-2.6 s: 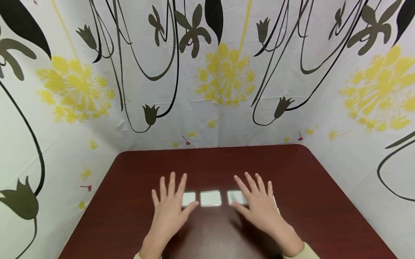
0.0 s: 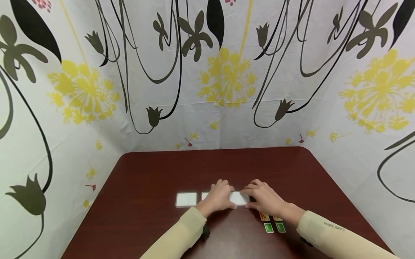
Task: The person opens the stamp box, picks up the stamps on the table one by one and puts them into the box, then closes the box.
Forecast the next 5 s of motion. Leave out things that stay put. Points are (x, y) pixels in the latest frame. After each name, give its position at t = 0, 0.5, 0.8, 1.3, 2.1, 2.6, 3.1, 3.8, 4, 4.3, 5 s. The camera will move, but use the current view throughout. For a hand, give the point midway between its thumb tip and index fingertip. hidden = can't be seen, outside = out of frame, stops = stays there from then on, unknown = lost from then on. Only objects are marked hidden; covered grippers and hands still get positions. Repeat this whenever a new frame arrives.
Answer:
clear plastic box lid: (240, 199) (240, 199) (240, 199) (239, 198) (239, 197) (239, 197) (238, 197) (238, 191) (237, 188) (235, 183) (234, 172)
left hand: (239, 200) (239, 201) (239, 200) (238, 200) (238, 200) (239, 200) (239, 199) (237, 193) (236, 190) (236, 185) (233, 173)
right hand: (246, 200) (246, 201) (246, 200) (246, 199) (246, 199) (245, 199) (246, 199) (246, 193) (245, 190) (245, 186) (242, 174)

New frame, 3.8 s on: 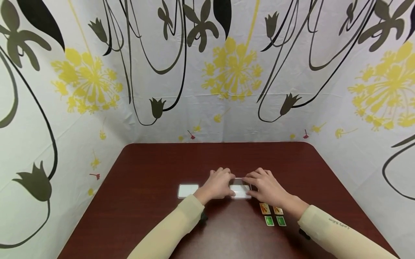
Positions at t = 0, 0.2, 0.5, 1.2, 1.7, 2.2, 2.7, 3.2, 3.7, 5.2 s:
clear plastic box lid: (241, 185) (239, 182) (238, 177) (236, 166) (236, 162) (237, 165) (236, 167) (235, 168) (236, 168) hidden
left hand: (239, 187) (238, 184) (238, 179) (236, 167) (236, 163) (236, 165) (236, 168) (236, 168) (234, 167) (217, 180)
right hand: (248, 187) (247, 184) (247, 180) (245, 168) (245, 164) (245, 166) (244, 169) (245, 169) (244, 168) (226, 182)

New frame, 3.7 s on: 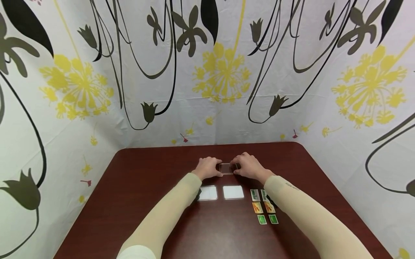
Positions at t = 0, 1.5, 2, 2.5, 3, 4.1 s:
left hand: (226, 168) (209, 181) (207, 193) stops
right hand: (236, 168) (219, 183) (215, 192) (215, 195) stops

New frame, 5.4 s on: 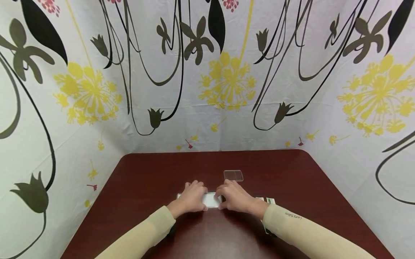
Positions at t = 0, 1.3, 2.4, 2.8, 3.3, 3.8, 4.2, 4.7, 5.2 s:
clear plastic box lid: (211, 200) (211, 198) (210, 173) (210, 171) (211, 172) (211, 175) stops
left hand: (211, 203) (211, 201) (209, 174) (209, 172) (211, 174) (211, 177) stops
right hand: (221, 204) (219, 201) (218, 176) (218, 174) (219, 175) (218, 178) stops

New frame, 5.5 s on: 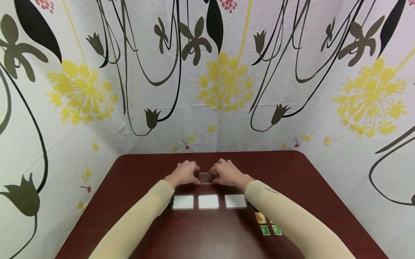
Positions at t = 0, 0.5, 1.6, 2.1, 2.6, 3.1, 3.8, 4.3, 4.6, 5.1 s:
left hand: (204, 176) (196, 178) (185, 198) (185, 202) stops
right hand: (214, 178) (210, 179) (192, 201) (191, 205) stops

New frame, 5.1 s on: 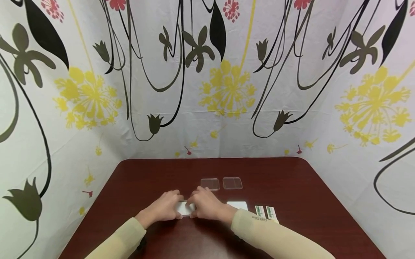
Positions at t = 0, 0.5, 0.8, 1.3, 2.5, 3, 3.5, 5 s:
clear plastic box lid: (185, 209) (185, 208) (184, 204) (184, 194) (188, 182) (187, 186) (186, 186) (193, 187)
left hand: (187, 210) (187, 209) (187, 206) (185, 196) (189, 184) (188, 187) (186, 187) (206, 190)
right hand: (192, 213) (192, 212) (191, 208) (191, 197) (195, 185) (194, 188) (194, 188) (224, 182)

